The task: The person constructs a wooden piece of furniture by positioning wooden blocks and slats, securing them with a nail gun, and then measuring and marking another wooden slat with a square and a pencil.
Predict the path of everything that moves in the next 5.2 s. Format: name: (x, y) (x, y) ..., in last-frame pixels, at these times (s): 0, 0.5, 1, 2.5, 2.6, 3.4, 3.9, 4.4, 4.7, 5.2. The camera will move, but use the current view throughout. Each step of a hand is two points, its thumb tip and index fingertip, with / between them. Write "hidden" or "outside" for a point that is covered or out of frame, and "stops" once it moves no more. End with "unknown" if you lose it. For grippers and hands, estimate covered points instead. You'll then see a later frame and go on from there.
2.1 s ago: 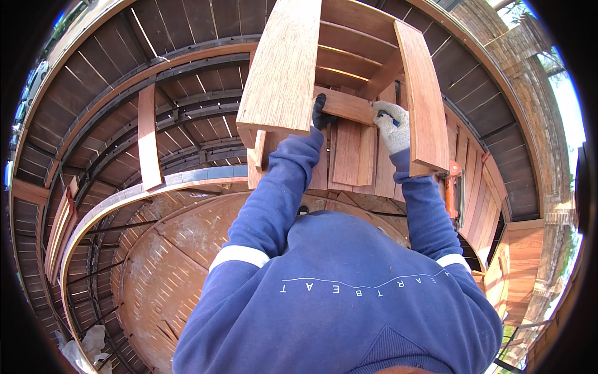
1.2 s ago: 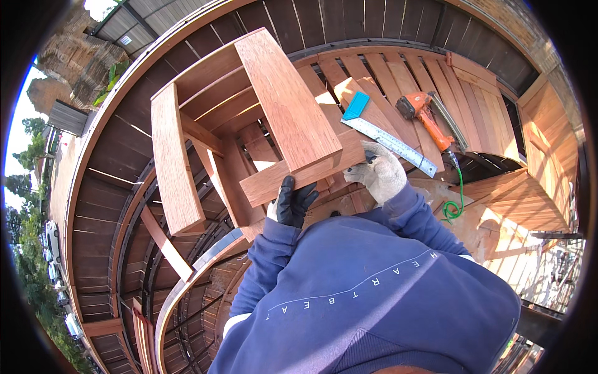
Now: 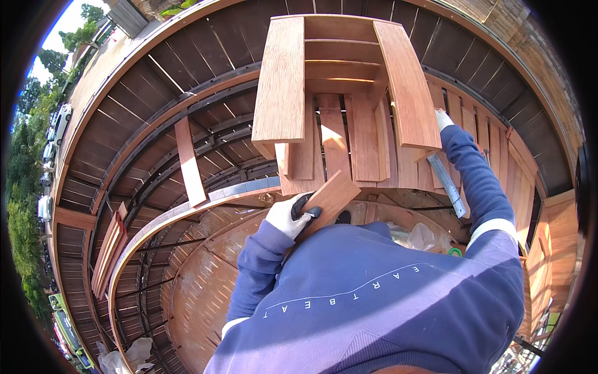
short reddish wooden slat: (318, 210) (288, 217) (267, 221) (219, 235) (218, 236) (218, 236) (193, 266) (201, 253) (220, 236) (232, 234)
steel try square with teal handle: (442, 175) (430, 178) (449, 214) (195, 217) (194, 219) (176, 226) (157, 276) (168, 253) (189, 224) (199, 212)
left hand: (317, 213)/(313, 194) (284, 219)/(280, 200) (269, 215)/(273, 205) (207, 228)/(211, 217) (205, 228)/(212, 216) (200, 225)/(205, 219) (175, 262)/(171, 252) (187, 249)/(192, 242) (208, 230)/(213, 223) (219, 223)/(227, 217)
right hand: (427, 133)/(422, 120) (434, 136)/(431, 122) (486, 212)/(492, 196) (259, 225)/(253, 187) (257, 224)/(249, 187) (222, 220)/(215, 198) (186, 252)/(171, 236) (212, 237)/(195, 217) (242, 224)/(230, 200) (260, 224)/(249, 195)

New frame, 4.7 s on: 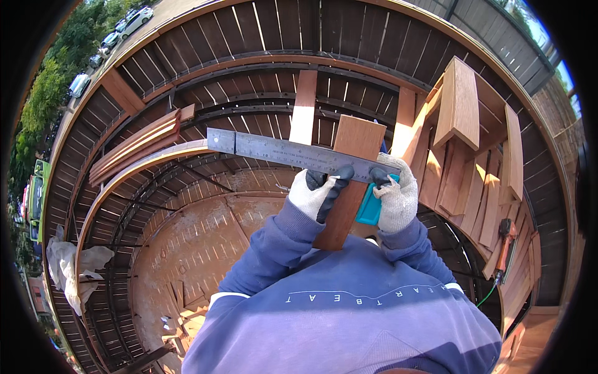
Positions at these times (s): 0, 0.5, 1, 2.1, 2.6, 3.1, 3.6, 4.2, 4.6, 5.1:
short reddish wooden slat: (349, 185) (365, 189) (363, 188) (365, 191) (365, 193) (365, 192) (366, 193) (346, 205) (337, 205) (343, 209)
steel try square with teal handle: (313, 158) (333, 153) (328, 152) (332, 154) (333, 155) (332, 153) (330, 154) (328, 154) (318, 161) (330, 163)
blue pencil: hidden hidden hidden hidden hidden hidden hidden (377, 185) (382, 200) (376, 187)
left hand: (345, 172)/(345, 170) (365, 172)/(365, 172) (359, 170)/(360, 172) (364, 171)/(365, 174) (363, 171)/(368, 169) (363, 171)/(365, 175) (363, 173)/(366, 176) (345, 192)/(351, 183) (341, 192)/(342, 188) (345, 192)/(350, 187)
right hand: (378, 185)/(380, 159) (393, 193)/(398, 164) (390, 188)/(395, 158) (396, 184)/(402, 152) (396, 188)/(402, 154) (396, 187)/(402, 153) (396, 185)/(404, 152) (398, 221)/(389, 180) (406, 232)/(395, 202) (400, 224)/(392, 188)

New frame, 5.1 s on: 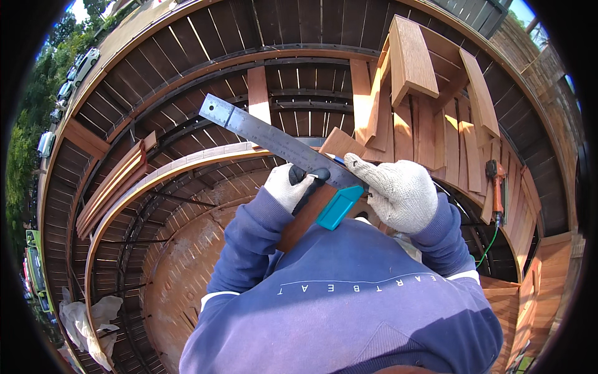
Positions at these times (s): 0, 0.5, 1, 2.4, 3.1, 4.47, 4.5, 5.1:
short reddish wooden slat: (318, 193) (310, 182) (350, 190) (407, 106) (420, 112) (420, 150) (419, 152) (409, 157)
steel try square with teal handle: (292, 151) (288, 148) (415, 184) (481, 170) (481, 177) (460, 152) stops
blue pencil: (340, 161) (383, 152) hidden hidden hidden (471, 165) (470, 163) (476, 164)
left hand: (314, 175)/(318, 169) (310, 164)/(312, 163) (358, 197)/(358, 167) (424, 126)/(429, 106) (429, 125)/(433, 104) (426, 168)/(420, 134) (425, 170)/(419, 137) (418, 169)/(413, 142)
right hand: (376, 191)/(356, 157) (388, 195)/(374, 172) (440, 237)/(434, 223) (474, 206)/(475, 196) (478, 201)/(479, 192) (461, 171)/(466, 162) stops

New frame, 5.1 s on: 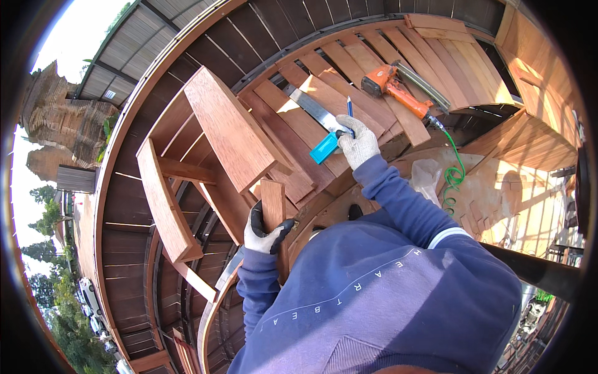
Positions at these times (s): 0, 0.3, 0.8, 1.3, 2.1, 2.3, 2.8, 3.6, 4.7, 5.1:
short reddish wooden slat: (275, 223) (274, 222) (273, 222) (257, 236) (279, 247) (278, 261) (237, 276) (248, 279) (264, 282) (260, 284)
longer reddish wooden slat: (343, 108) (343, 108) (340, 107) (344, 101) (347, 218) (301, 236) (267, 233) (274, 248) (299, 233) (314, 222)
steel try square with teal handle: (324, 117) (319, 118) (306, 130) stops
blue pencil: (350, 111) (346, 119) (363, 97) (380, 89) (364, 250) (331, 265) (285, 266) (297, 274) (343, 241) hidden
left hand: (290, 223)/(269, 200) (288, 222)/(266, 200) (286, 219)/(265, 200) (258, 222)/(250, 211) (258, 226)/(262, 216) (260, 245)/(264, 230) (231, 272)/(231, 256) (245, 277)/(244, 262) (270, 294)/(274, 275) (257, 284)/(266, 264)
right hand: (343, 138)/(340, 119) (339, 150)/(334, 129) (354, 131)/(360, 108) (363, 133)/(374, 100) (340, 278)/(360, 250) (318, 287)/(329, 260) (281, 280)/(281, 259) (299, 292)/(291, 269) (342, 261)/(332, 236) (320, 267)/(316, 250)

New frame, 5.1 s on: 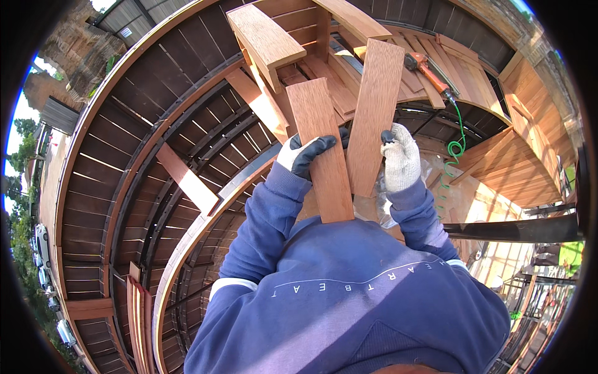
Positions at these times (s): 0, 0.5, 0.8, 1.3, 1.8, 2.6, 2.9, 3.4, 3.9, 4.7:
short reddish wooden slat: (322, 151) (312, 159) (309, 160) (308, 161) (308, 161) (204, 196) stops
longer reddish wooden slat: (376, 116) (348, 137) (340, 142) (339, 145) (336, 145) (269, 172) (245, 186) (222, 197) stops
left hand: (329, 141)/(334, 131) (320, 148)/(319, 141) (314, 148)/(313, 140) (318, 148)/(309, 141) (318, 145)/(307, 139) (199, 184)/(187, 177) (202, 183)/(195, 170) (201, 187)/(192, 173) (202, 214)/(194, 198) (200, 216)/(194, 199)
right hand: (387, 142)/(385, 127) (372, 148)/(366, 137) (364, 153)/(359, 140) (359, 157)/(355, 143) (356, 156)/(351, 143) (289, 174)/(281, 170) (261, 194)/(257, 189) (235, 207)/(234, 197) (234, 207)/(241, 184) (232, 205)/(239, 181)

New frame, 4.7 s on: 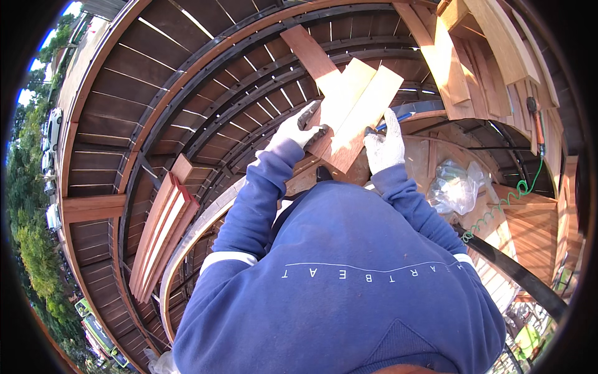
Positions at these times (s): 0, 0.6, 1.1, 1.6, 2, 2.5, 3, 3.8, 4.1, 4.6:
blue pencil: (381, 127) (382, 128) (381, 129) (391, 120) (395, 118) (519, 145) (526, 123) (493, 114) (464, 103) (408, 81)
left hand: (327, 129)/(315, 104) (334, 126)/(318, 97) (338, 130)/(319, 97) (334, 130)/(324, 93) (332, 131)/(333, 99) (325, 133)/(332, 109) (322, 135)/(329, 113) (348, 113)/(338, 107) (353, 118)/(342, 103) (358, 123)/(344, 103)
right hand: (368, 132)/(387, 112) (369, 132)/(387, 110) (366, 134)/(385, 112) (361, 134)/(383, 111) (365, 136)/(386, 115) (497, 145)/(507, 137) (520, 121)/(529, 113) (518, 140)/(506, 119) (486, 123)/(464, 97) (413, 89)/(400, 79)

